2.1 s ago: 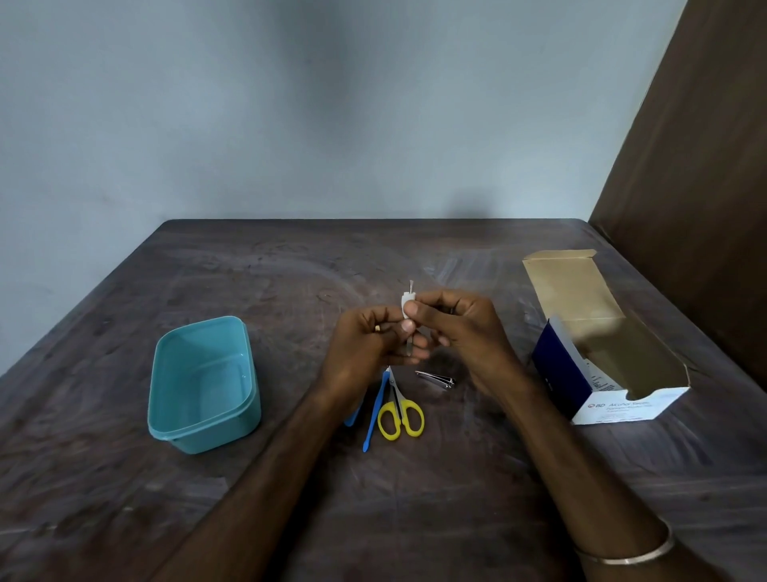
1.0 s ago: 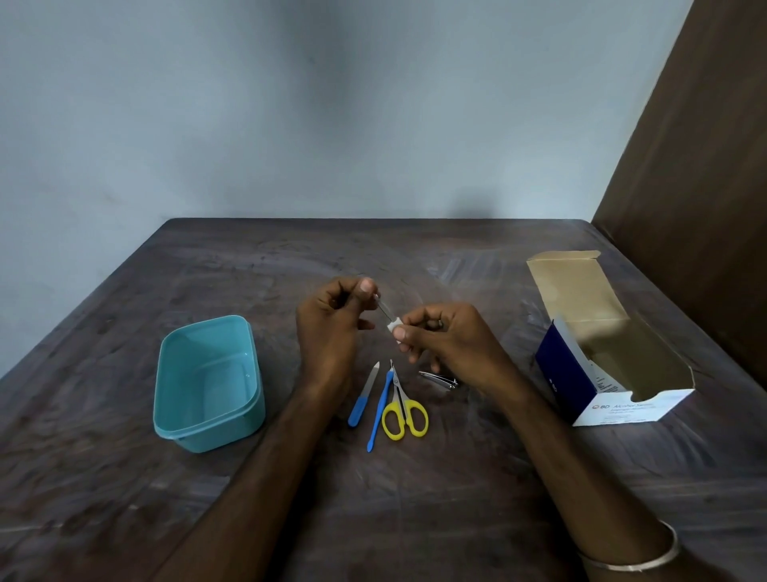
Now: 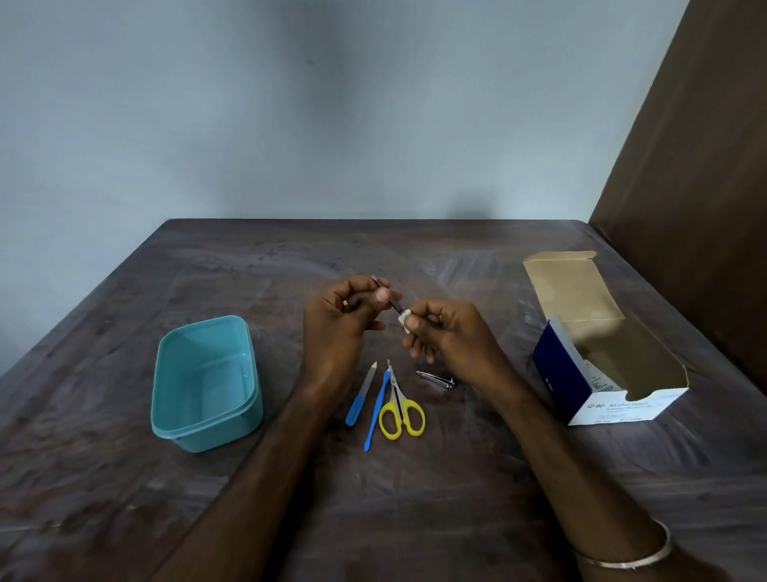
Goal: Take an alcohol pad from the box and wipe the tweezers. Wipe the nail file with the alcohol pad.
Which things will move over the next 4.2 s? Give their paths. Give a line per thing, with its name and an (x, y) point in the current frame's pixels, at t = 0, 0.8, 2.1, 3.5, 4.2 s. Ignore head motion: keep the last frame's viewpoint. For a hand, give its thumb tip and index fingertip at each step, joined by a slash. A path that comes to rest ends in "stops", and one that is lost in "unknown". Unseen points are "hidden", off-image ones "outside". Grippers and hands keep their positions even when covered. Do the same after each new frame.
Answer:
small white alcohol pad: (405, 319) (421, 299) (419, 306) (426, 307) (409, 327)
metal tweezers: (393, 302) (233, 329) hidden (270, 377) (270, 377)
blue-handled nail file: (361, 395) (361, 395) (361, 395) (370, 374) (398, 303)
left hand: (378, 292)/(383, 286) (246, 296)/(246, 306) (257, 348)/(253, 353) (379, 347)/(372, 353) (396, 306)/(399, 315)
right hand: (407, 318)/(401, 325) (423, 305)/(422, 295) (420, 304)/(419, 290) (426, 303)/(424, 299) (405, 324)/(411, 316)

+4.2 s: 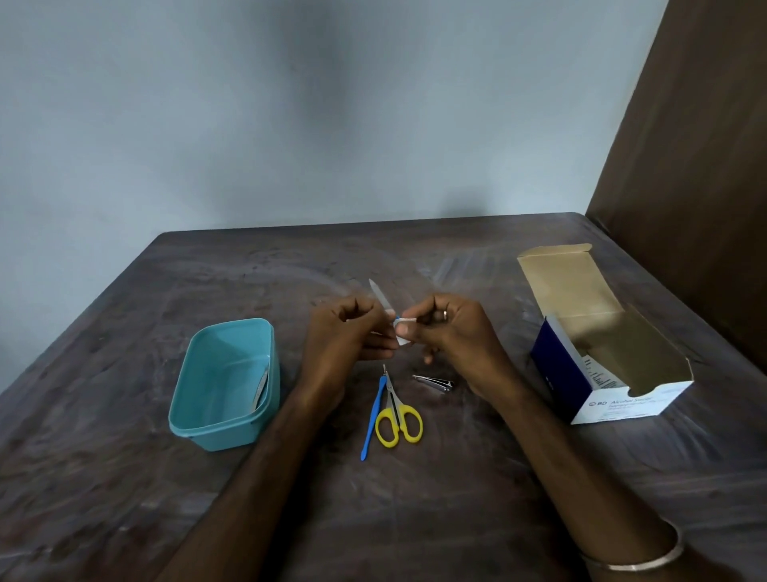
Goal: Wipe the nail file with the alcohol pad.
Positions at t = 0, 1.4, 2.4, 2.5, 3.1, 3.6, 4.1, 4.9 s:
small white alcohol pad: (403, 330) (398, 328) (395, 330) (396, 329) (400, 328) (396, 332) (397, 339) (408, 306)
left hand: (388, 310)/(391, 319) (379, 300)/(385, 312) (382, 309)/(387, 311) (382, 309)/(386, 310) (377, 309)/(385, 303) (372, 305)/(381, 296) (369, 299)/(378, 290) (392, 316)/(400, 314)
right hand: (398, 328)/(404, 319) (392, 326)/(392, 321) (395, 326)/(382, 333) (396, 327)/(382, 331) (398, 328)/(391, 327) (395, 331)/(390, 321) (393, 335)/(390, 324) (421, 288)/(409, 297)

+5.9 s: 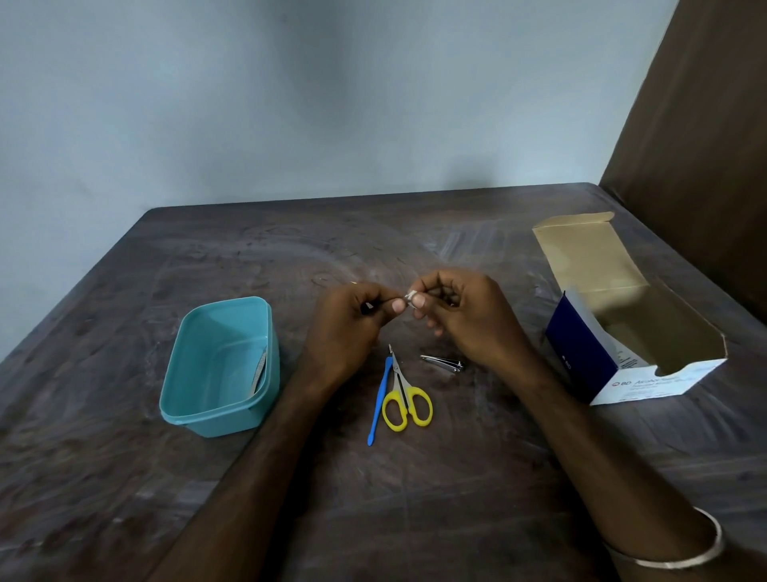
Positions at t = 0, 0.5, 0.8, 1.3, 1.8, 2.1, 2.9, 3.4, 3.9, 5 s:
small white alcohol pad: (411, 298) (425, 276) (417, 279) (395, 296) (400, 296) (398, 298) (396, 308) (397, 304) (426, 265) (434, 276)
blue-handled nail file: (383, 304) (374, 297) (376, 299) (388, 288) (385, 286) (378, 285) (375, 286) (379, 285) (408, 297) (236, 361)
left hand: (398, 303)/(405, 300) (391, 293)/(398, 290) (383, 280)/(383, 269) (381, 280)/(375, 281) (378, 277)/(373, 280) (367, 275)/(361, 279) (363, 272)/(361, 270) (366, 272)/(363, 269) (410, 306)/(412, 294) (250, 351)/(248, 317)
right hand: (415, 294)/(412, 296) (433, 271)/(429, 267) (426, 274)/(422, 267) (401, 293)/(400, 288) (401, 297)/(401, 286) (401, 302)/(401, 287) (400, 300)/(396, 291) (402, 298)/(398, 285) (435, 271)/(435, 260) (442, 277)/(436, 256)

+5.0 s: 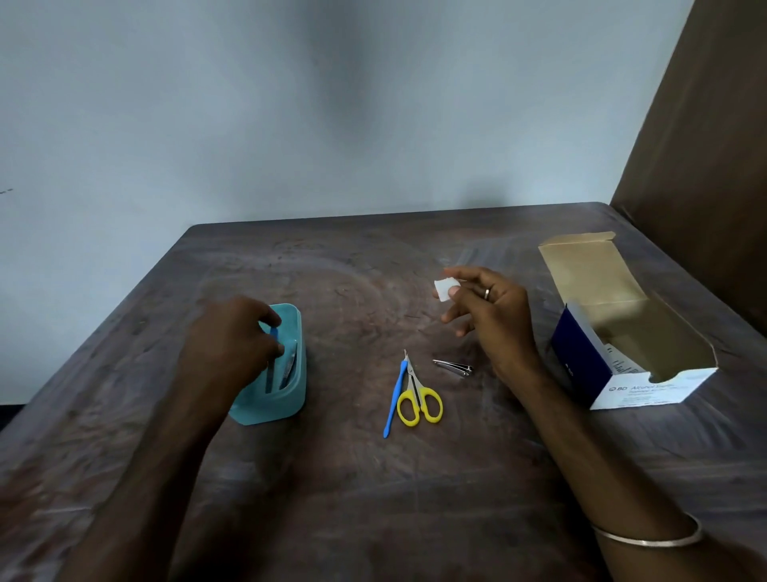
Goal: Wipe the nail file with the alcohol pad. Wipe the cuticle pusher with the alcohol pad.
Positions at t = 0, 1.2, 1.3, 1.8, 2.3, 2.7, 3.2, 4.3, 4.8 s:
small white alcohol pad: (446, 288) (441, 291) (441, 291) (440, 293) (438, 298) (433, 297) (426, 299) (424, 306) (426, 307)
blue-handled nail file: (271, 359) hidden hidden (282, 371) stops
blue cuticle pusher: (395, 395) (395, 395) (395, 395) (395, 398) (404, 345) (410, 303) (395, 315) (398, 318) (401, 319)
left hand: (283, 351)/(281, 322) (289, 302)/(297, 271) (321, 300)/(325, 263) (412, 364)/(391, 364) (400, 343)/(398, 349) (412, 295)/(418, 304) (409, 301)/(414, 313) (414, 313)/(416, 319) (413, 315)/(418, 317)
right hand: (454, 289)/(448, 270) (443, 292)/(445, 273) (444, 291)/(446, 274) (442, 291)/(444, 277) (441, 291)/(440, 285) (438, 292)/(436, 287) (433, 290)/(425, 293) (425, 304)/(423, 303) (426, 303)/(422, 307)

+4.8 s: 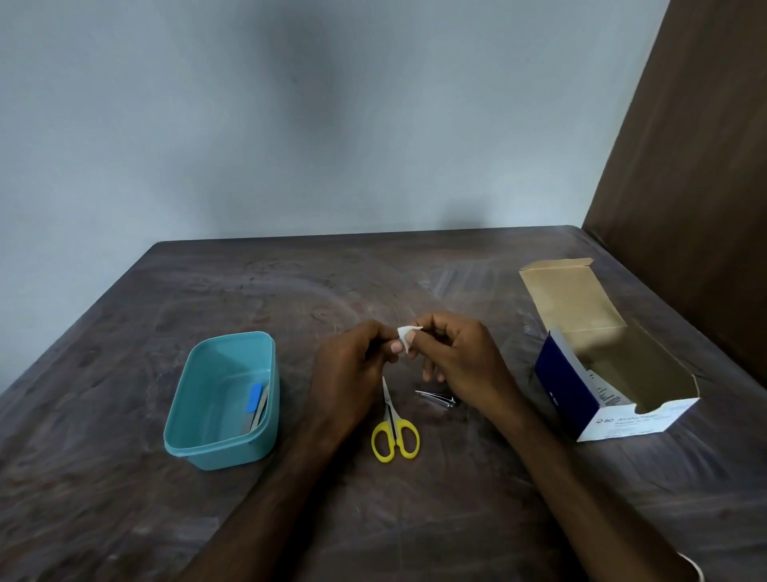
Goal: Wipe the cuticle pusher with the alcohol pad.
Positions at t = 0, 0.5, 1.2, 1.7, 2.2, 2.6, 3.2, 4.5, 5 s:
small white alcohol pad: (407, 336) (407, 334) (423, 307) (407, 322) (419, 314) (406, 324) (404, 326) (381, 353) (384, 346)
blue cuticle pusher: (382, 349) (380, 350) (377, 335) (387, 344) (391, 341) (395, 340) (394, 339) (388, 361) (383, 346)
left hand: (395, 344)/(399, 346) (392, 342)/(398, 344) (391, 335)/(395, 324) (397, 338)/(401, 327) (402, 341)/(396, 320) (395, 342)/(404, 333) (401, 346)/(399, 336) (388, 318)/(394, 322) (378, 308)/(372, 322)
right hand: (408, 331)/(404, 336) (410, 329)/(402, 333) (430, 311)/(420, 308) (412, 325)/(406, 316) (422, 315)/(416, 312) (408, 325)/(403, 324) (406, 325)/(403, 328) (386, 342)/(375, 345) (385, 350)/(384, 356)

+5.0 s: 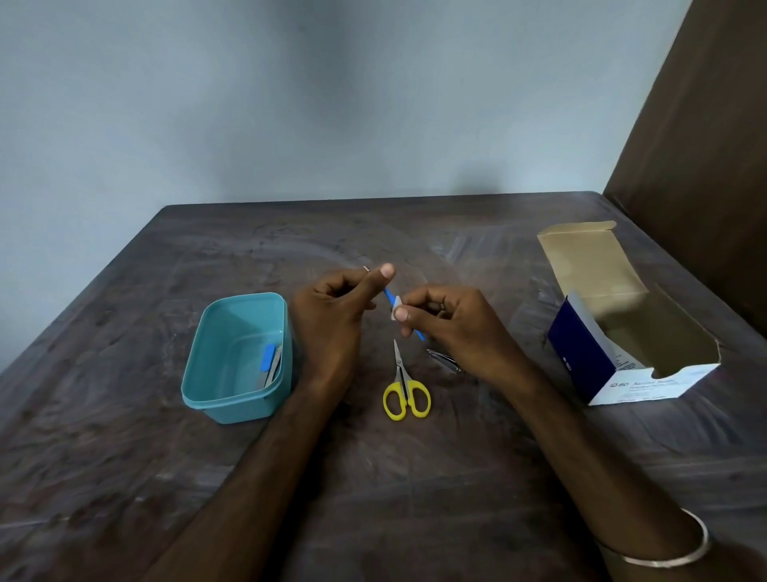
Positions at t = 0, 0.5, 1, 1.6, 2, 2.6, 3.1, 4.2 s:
small white alcohol pad: (397, 308) (404, 300) (405, 302) (413, 298) (417, 295) (414, 297) (422, 293) (433, 299)
blue cuticle pusher: (397, 306) (402, 295) (388, 287) (384, 280) (387, 279) (387, 277) (357, 276) (261, 353)
left hand: (391, 268)/(385, 282) (385, 282)/(391, 272) (368, 264)/(363, 268) (365, 266)/(362, 267) (369, 268)/(363, 266) (376, 269)/(365, 262) (354, 256)/(344, 240) (269, 344)/(258, 341)
right hand: (398, 312)/(397, 318) (407, 298)/(400, 314) (406, 299)/(406, 307) (414, 294)/(414, 306) (421, 292)/(417, 303) (419, 295)/(417, 302) (422, 295)/(427, 286) (431, 296)/(435, 281)

